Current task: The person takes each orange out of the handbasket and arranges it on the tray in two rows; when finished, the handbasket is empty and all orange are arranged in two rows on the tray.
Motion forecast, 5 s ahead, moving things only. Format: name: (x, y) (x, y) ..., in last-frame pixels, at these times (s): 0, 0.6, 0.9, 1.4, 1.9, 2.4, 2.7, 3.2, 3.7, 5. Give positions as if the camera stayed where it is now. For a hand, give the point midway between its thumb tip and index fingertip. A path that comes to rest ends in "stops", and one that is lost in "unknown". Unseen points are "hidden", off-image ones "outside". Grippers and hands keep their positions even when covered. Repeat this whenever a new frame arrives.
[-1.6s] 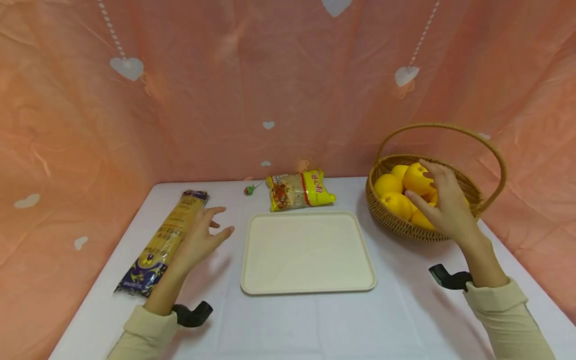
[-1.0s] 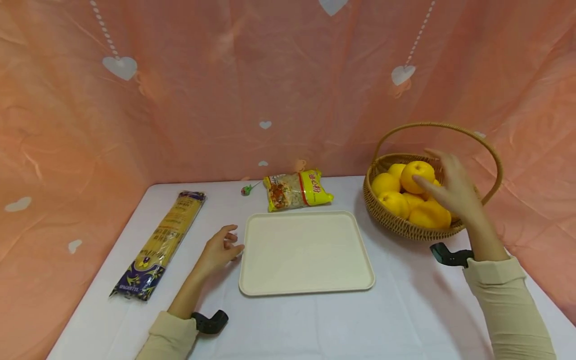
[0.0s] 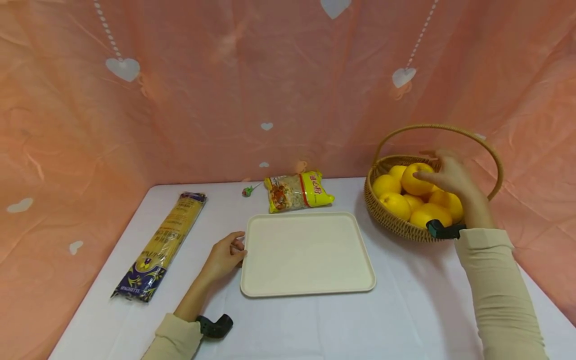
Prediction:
yellow orange: (417, 179) (416, 178) (417, 172) (381, 183) (313, 207) (271, 221) (262, 220) stops
right hand: (414, 162) (411, 172) (413, 164) (375, 175) (307, 202) (263, 218) (254, 216) (254, 217) (256, 214) (399, 162)

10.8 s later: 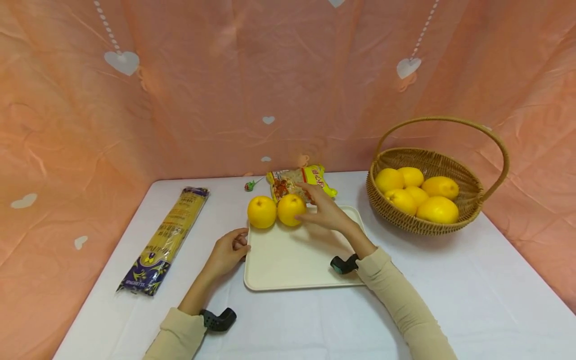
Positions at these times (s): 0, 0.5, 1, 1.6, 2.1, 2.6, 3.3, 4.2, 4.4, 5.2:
yellow orange: (440, 187) (440, 187) (440, 187) (440, 187) (440, 187) (440, 181) (439, 174) (421, 152) (397, 158) (330, 199)
right hand: (294, 200) (328, 193) (368, 184) (414, 160) (430, 171) unknown

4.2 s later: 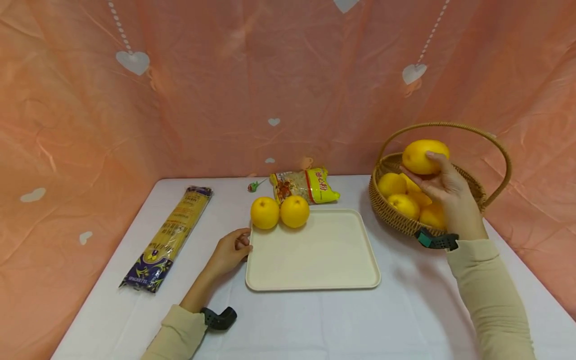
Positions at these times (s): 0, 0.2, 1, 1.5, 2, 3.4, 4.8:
yellow orange: (426, 157) (401, 163) (333, 201) (325, 213) stops
right hand: (424, 152) (397, 158) (327, 200) (319, 212) (317, 212) (324, 202) (400, 158)

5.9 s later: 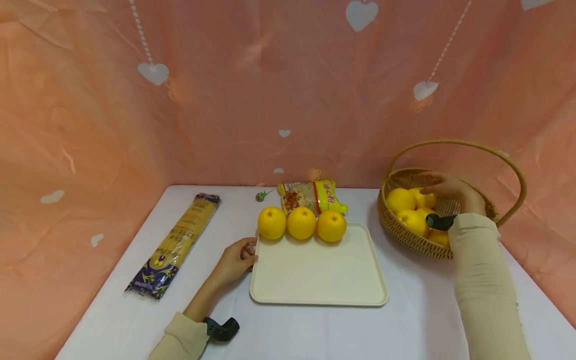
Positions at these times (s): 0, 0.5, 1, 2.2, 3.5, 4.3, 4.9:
yellow orange: (423, 197) (420, 195) (424, 196) (405, 186) (360, 224) stops
right hand: (416, 184) (413, 195) (416, 195) (398, 179) (352, 219) stops

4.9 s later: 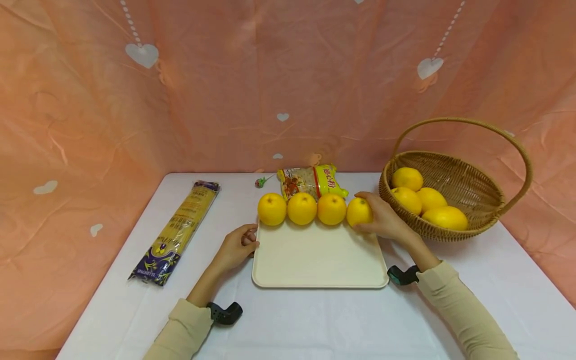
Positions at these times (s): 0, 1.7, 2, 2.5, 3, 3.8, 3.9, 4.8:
yellow orange: (331, 209) (331, 209) (332, 263) (327, 261) (322, 259) (315, 232) (316, 231) (331, 226)
left hand: (255, 236) (282, 232) (338, 266) (332, 262) (325, 259) (310, 232) (311, 231) (315, 224)
right hand: (353, 211) (351, 210) (353, 212) (352, 211) (347, 211) (330, 227) (329, 227) (334, 221)

